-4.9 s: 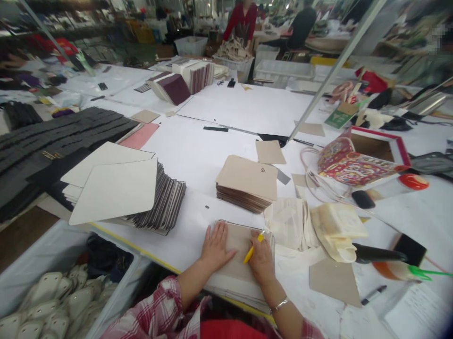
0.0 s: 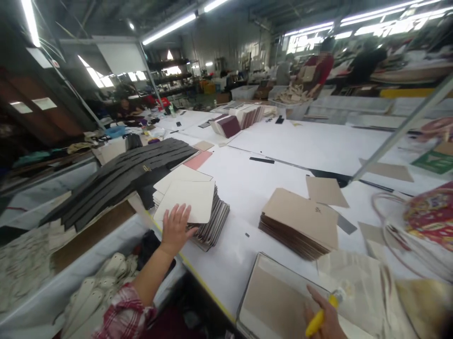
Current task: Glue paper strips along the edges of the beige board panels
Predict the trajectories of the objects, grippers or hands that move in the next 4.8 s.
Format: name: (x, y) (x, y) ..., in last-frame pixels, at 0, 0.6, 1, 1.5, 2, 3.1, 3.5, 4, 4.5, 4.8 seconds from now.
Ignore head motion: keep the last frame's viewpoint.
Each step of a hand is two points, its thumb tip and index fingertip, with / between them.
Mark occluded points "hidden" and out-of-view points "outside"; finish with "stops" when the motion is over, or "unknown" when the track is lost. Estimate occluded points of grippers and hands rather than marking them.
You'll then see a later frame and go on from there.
yellow-handled glue brush: (313, 323) outside outside (305, 210) (330, 198) (452, 332) (408, 327) outside outside outside
pale grey dark-edged board: (188, 201) (284, 313) (299, 322) outside stops
beige board panel: (301, 216) (301, 216) (301, 216) (301, 216) (301, 216) (313, 196) (319, 249) (297, 319) (291, 310) (293, 311)
left hand: (198, 226)/(193, 212) outside outside (322, 259)/(326, 236) (321, 256)/(324, 238) (305, 214)/(307, 215) (311, 269)/(300, 251) (258, 298)/(254, 307) (256, 289)/(249, 298) (257, 291)/(249, 299)

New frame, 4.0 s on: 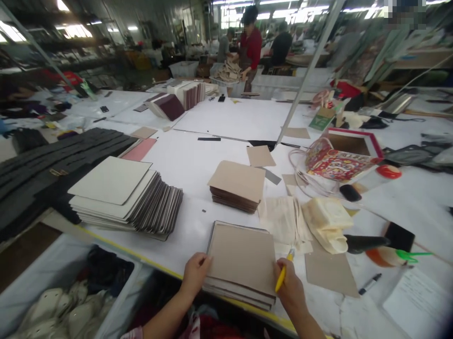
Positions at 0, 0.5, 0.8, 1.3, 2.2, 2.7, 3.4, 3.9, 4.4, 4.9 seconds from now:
yellow-handled glue brush: (284, 273) (276, 266) (276, 266) (275, 265) (269, 263) (269, 260) (251, 246) (246, 226) (284, 241) (275, 226)
left hand: (210, 257)/(209, 265) (210, 251)/(206, 261) (211, 252)/(206, 261) (214, 253)/(207, 262) (210, 253)/(207, 259) (210, 255)/(200, 259) (233, 247)/(224, 225) (230, 264)/(230, 248) (230, 265)/(231, 252) (230, 266)/(233, 252)
right hand: (276, 266)/(277, 264) (268, 259)/(270, 257) (268, 258)/(269, 257) (271, 259)/(270, 257) (268, 261)/(266, 256) (268, 261)/(270, 257) (246, 244)/(247, 232) (244, 221)/(241, 222) (282, 236)/(280, 239) (276, 225)/(271, 220)

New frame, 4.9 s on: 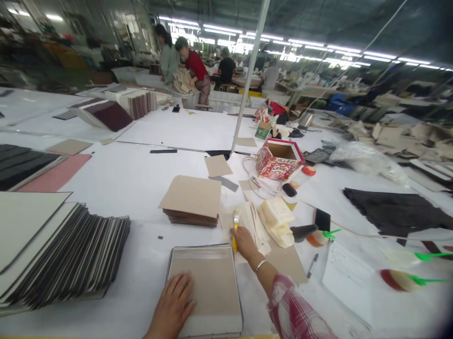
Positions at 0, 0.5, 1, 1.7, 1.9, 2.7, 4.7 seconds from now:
yellow-handled glue brush: (235, 235) (256, 249) (251, 275) (230, 256) (230, 256) (232, 253) (224, 290)
white paper strip: hidden (238, 247) (211, 280) (199, 252) (199, 252) (202, 252) hidden
pale grey dark-edged board: (21, 226) (21, 226) (21, 226) (21, 226) (21, 226) (21, 226) (181, 306)
left hand: (192, 298)/(195, 280) (207, 264)/(204, 239) (189, 272)/(192, 275) (177, 251)/(173, 260) (178, 251)/(173, 259) (180, 251)/(174, 260) outside
right hand: (235, 234)/(231, 229) (243, 249)/(242, 240) (240, 278)/(242, 272) (221, 254)/(225, 248) (221, 254)/(225, 247) (227, 252)/(229, 243) (217, 284)/(219, 275)

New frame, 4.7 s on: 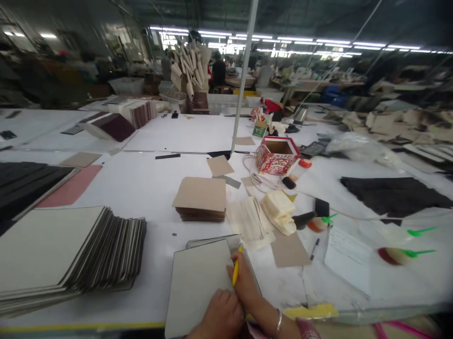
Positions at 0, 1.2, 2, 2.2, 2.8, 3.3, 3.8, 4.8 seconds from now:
yellow-handled glue brush: (236, 268) (308, 231) (255, 193) (242, 184) (195, 170) (232, 182) (263, 203) (240, 200)
pale grey dark-edged board: (202, 285) (211, 241) stops
right hand: (230, 265)/(231, 257) (304, 226)/(299, 226) unknown

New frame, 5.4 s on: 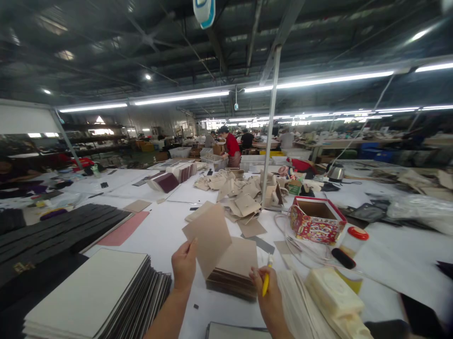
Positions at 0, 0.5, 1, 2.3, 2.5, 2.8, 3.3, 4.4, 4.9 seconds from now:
yellow-handled glue brush: (267, 280) (294, 328) outside outside outside outside outside outside outside
beige board panel: (207, 237) (229, 280) outside outside outside outside outside outside outside
left hand: (198, 240)/(199, 246) (214, 297)/(211, 287) outside outside outside outside outside outside outside
right hand: (255, 274)/(261, 272) (275, 311)/(285, 310) outside outside outside outside outside outside outside

